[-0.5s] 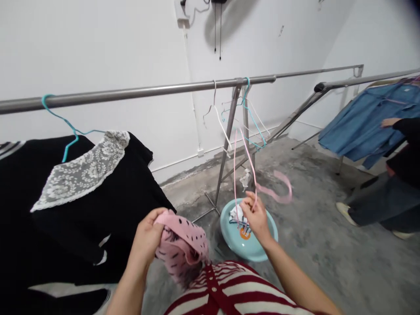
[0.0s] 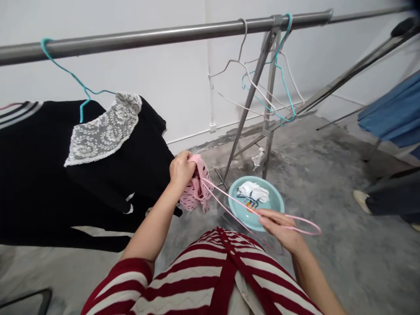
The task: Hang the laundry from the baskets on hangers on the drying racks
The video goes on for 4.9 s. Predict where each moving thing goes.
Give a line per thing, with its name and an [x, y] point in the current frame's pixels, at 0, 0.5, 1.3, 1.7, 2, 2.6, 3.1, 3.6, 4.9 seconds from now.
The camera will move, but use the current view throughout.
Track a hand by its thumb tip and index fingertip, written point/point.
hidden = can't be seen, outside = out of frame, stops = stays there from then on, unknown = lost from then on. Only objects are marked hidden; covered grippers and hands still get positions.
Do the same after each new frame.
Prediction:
pink plastic hanger: [253, 214] [239, 197] [264, 202] [252, 193] [232, 180] [210, 167] [203, 160] [203, 163] [198, 106]
pink sweater with black dashes: [196, 186] [207, 184] [221, 188] [223, 190] [208, 187] [206, 190] [236, 190] [237, 196] [207, 185]
left hand: [190, 164]/[192, 160] [216, 190]/[219, 180] [196, 144]/[200, 141] [242, 183]/[231, 182] [216, 165]/[208, 161] [188, 168]/[187, 162] [187, 172]/[184, 167] [185, 169]/[183, 167] [183, 211]/[186, 214]
right hand: [260, 218]/[254, 214] [241, 196]/[240, 194] [266, 199]/[263, 199] [257, 194]/[247, 188] [244, 207]/[229, 204] [269, 196]/[262, 194] [283, 193]/[325, 176] [320, 206]/[317, 193] [223, 145]/[223, 144]

